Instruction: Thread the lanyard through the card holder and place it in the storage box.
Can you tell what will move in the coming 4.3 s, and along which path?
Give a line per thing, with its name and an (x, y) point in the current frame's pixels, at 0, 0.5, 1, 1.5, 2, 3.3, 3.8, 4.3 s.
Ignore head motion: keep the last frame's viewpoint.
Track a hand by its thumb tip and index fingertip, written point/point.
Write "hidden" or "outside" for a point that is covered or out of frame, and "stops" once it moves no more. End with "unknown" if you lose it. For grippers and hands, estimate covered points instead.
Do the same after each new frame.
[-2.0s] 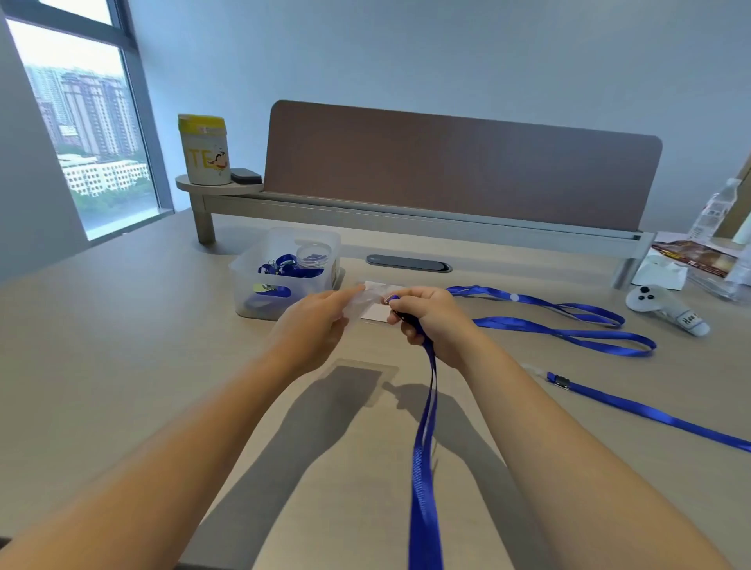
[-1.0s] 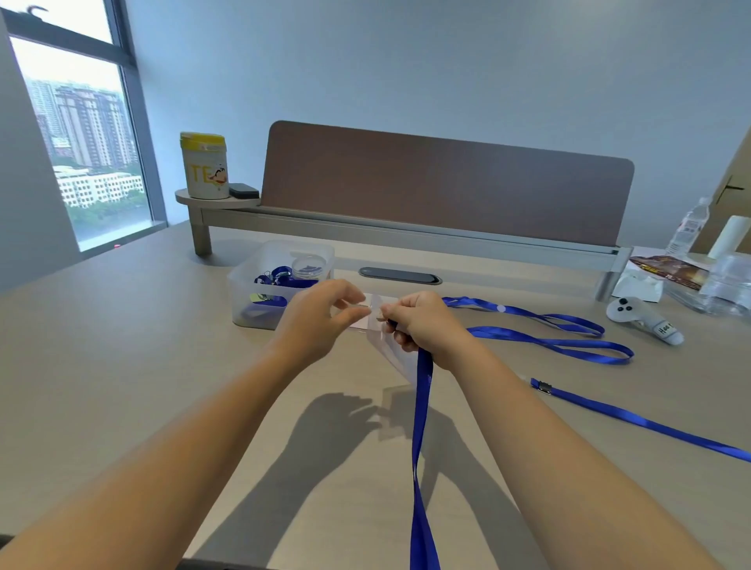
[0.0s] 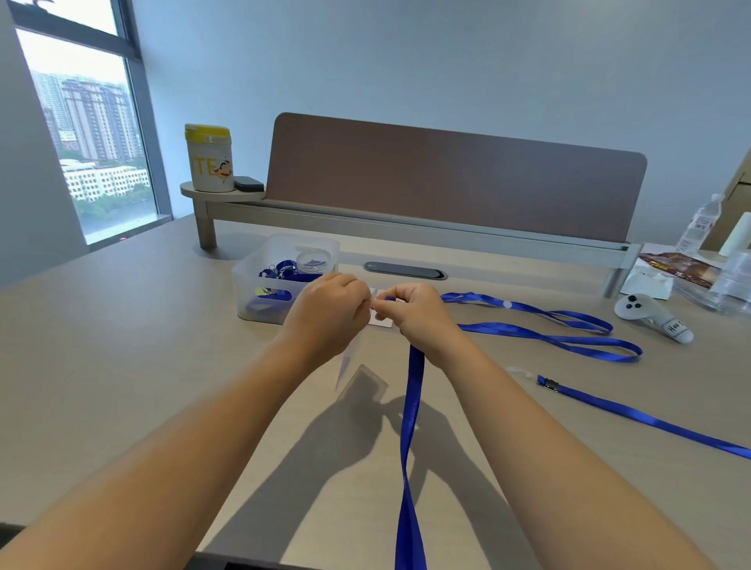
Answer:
blue lanyard: (407, 441) (380, 436) (404, 400) (422, 341) (408, 412) (386, 361) (299, 242) (285, 270)
clear plastic card holder: (350, 355) (367, 330) (345, 253) (329, 260) (340, 312) (270, 297) (214, 268) (220, 272)
left hand: (365, 308)/(356, 312) (378, 284)/(367, 256) (345, 253)/(353, 230) (328, 257)/(328, 251) (338, 314)/(341, 298) (263, 279)/(267, 271) (198, 247)/(209, 239) (204, 252)/(215, 243)
right hand: (371, 296)/(365, 307) (381, 277)/(379, 288) (394, 249)/(387, 262) (421, 185)/(416, 155) (408, 349)/(404, 348) (372, 306)/(374, 292) (331, 213)/(335, 211) (322, 268)/(302, 253)

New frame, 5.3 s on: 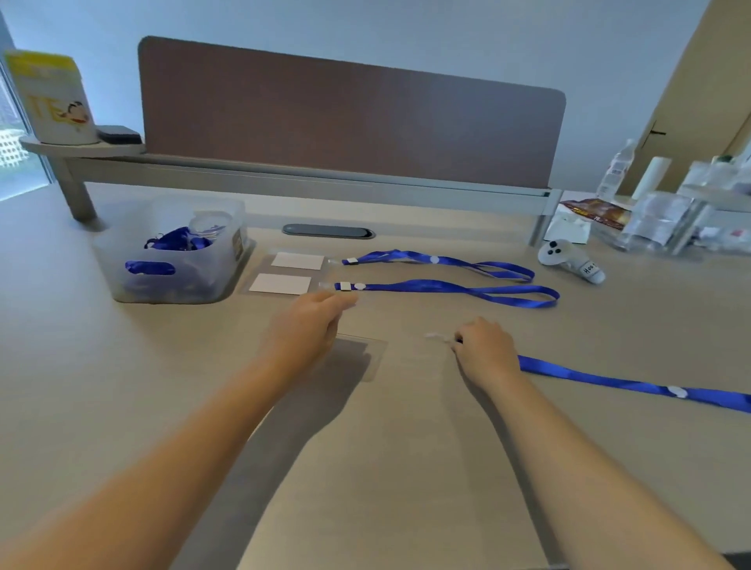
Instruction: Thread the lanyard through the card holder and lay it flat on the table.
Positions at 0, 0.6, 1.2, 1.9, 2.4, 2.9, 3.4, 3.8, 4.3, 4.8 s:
clear plastic card holder: (334, 306) (330, 316) (315, 309) (257, 262) (248, 258) (295, 302) (294, 282) (310, 257) (284, 283) (262, 221)
blue lanyard: (628, 384) (473, 410) (400, 478) hidden (295, 518) (322, 469) (287, 454) (268, 441) hidden (457, 391)
left hand: (337, 299)/(355, 285) (322, 281)/(332, 272) (319, 272)/(325, 257) (287, 307)/(304, 273) (283, 314)/(298, 275) (294, 255)/(306, 257) (296, 259)/(297, 259) (302, 252)/(296, 260) (277, 275)/(316, 325) (279, 224)/(284, 230)
right hand: (451, 333)/(458, 341) (381, 280)/(375, 297) (346, 280)/(343, 298) (319, 258)/(317, 282) (314, 270)/(308, 285) (306, 268)/(294, 284) (300, 272)/(287, 279) (299, 265)/(291, 275) (300, 265)/(296, 267) (353, 289)/(368, 302)

